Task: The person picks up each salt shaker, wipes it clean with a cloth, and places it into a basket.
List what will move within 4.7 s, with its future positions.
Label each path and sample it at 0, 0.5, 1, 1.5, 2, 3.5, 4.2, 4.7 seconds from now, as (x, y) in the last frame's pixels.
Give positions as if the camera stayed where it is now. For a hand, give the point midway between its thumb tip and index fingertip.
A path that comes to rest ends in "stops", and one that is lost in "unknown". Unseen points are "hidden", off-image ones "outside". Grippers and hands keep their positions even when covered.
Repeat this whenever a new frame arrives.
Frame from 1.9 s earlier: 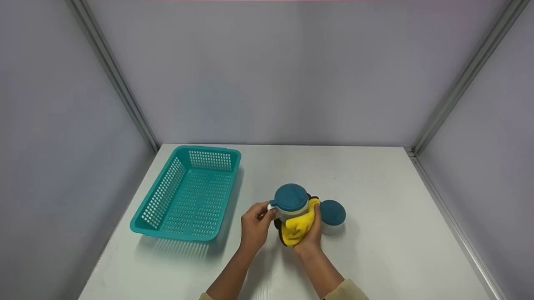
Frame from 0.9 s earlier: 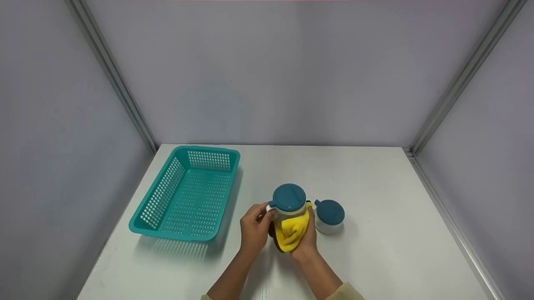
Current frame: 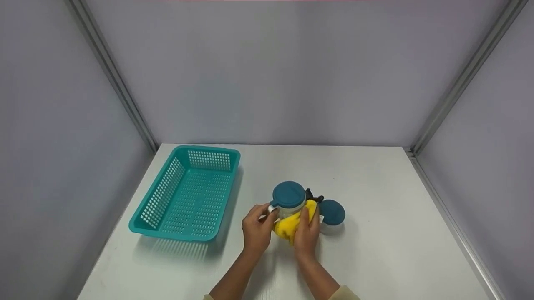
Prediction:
yellow and dark gray cloth: (294, 222) (297, 214) (301, 212) (302, 221) (302, 225) (296, 222) (288, 226) (288, 228)
right hand: (308, 203) (301, 201) (306, 198) (316, 197) (309, 200) (308, 203) (296, 206) (292, 209)

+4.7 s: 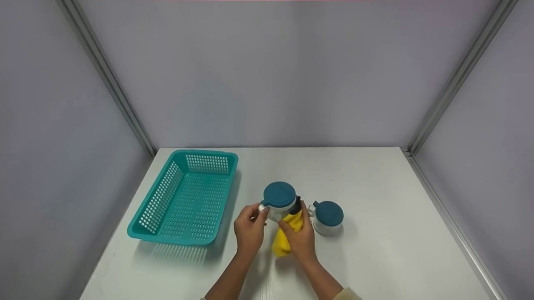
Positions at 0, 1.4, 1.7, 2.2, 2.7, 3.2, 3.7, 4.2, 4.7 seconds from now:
yellow and dark gray cloth: (287, 230) (283, 235) (285, 236) (285, 237) (283, 236) (289, 231) (298, 226) (298, 228) (298, 231)
right hand: (291, 211) (286, 216) (287, 216) (288, 218) (288, 214) (301, 206) (306, 202) (306, 206) (306, 209)

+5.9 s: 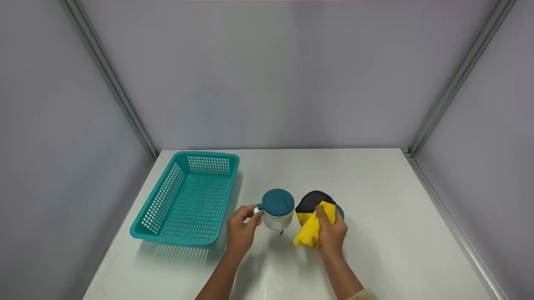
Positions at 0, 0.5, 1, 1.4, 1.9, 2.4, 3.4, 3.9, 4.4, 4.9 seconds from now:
clear salt shaker with teal lid: (277, 209) (265, 207) (250, 205) (234, 202) (217, 204) (201, 203) (195, 205) (197, 208) (201, 210) (202, 209)
yellow and dark gray cloth: (314, 219) (328, 218) (348, 222) (362, 228) (375, 236) (369, 245) stops
left hand: (260, 211) (248, 208) (232, 207) (216, 206) (198, 208) (182, 208) (178, 207) (180, 206) (185, 204) (188, 204)
right hand: (320, 206) (336, 206) (357, 210) (372, 216) (385, 224) (378, 229) stops

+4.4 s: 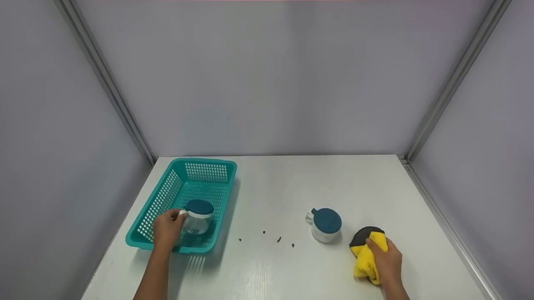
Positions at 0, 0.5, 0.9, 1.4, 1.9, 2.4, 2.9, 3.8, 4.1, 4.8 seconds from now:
left hand: (182, 211) (185, 211) (185, 216) (185, 235) (187, 235) (198, 200) (259, 200) (300, 201) (308, 205) (313, 219)

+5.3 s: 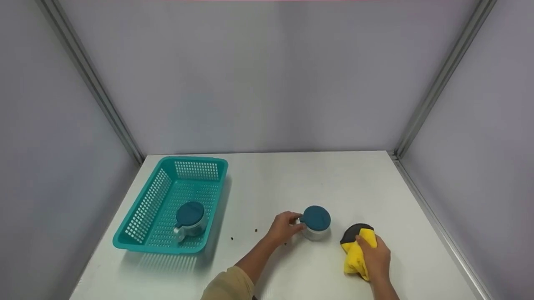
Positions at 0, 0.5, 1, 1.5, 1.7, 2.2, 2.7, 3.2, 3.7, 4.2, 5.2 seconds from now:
clear salt shaker with teal lid: (316, 223) (316, 224) (317, 223) (315, 222) (314, 223) (313, 223) (306, 220) (300, 219) (293, 218) stops
yellow and dark gray cloth: (355, 249) (356, 249) (356, 249) (356, 249) (356, 249) (357, 249) (357, 248) (348, 242) (327, 226) (310, 223) (306, 220)
left hand: (303, 222) (304, 223) (304, 225) (302, 223) (302, 222) (300, 221) (293, 219) (286, 218) (277, 218) stops
right hand: (364, 235) (365, 234) (365, 234) (366, 234) (365, 234) (365, 234) (366, 234) (357, 227) (335, 212) (314, 208) (315, 209)

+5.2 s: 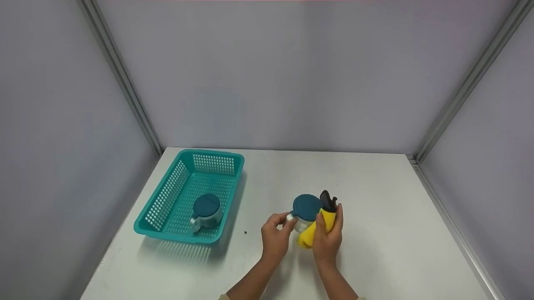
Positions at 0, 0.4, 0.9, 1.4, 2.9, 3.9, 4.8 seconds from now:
clear salt shaker with teal lid: (305, 212) (307, 209) (305, 210) (306, 212) (308, 217) (311, 219) (313, 224)
yellow and dark gray cloth: (320, 219) (315, 224) (312, 227) (317, 226) (324, 222) (328, 223) (332, 228)

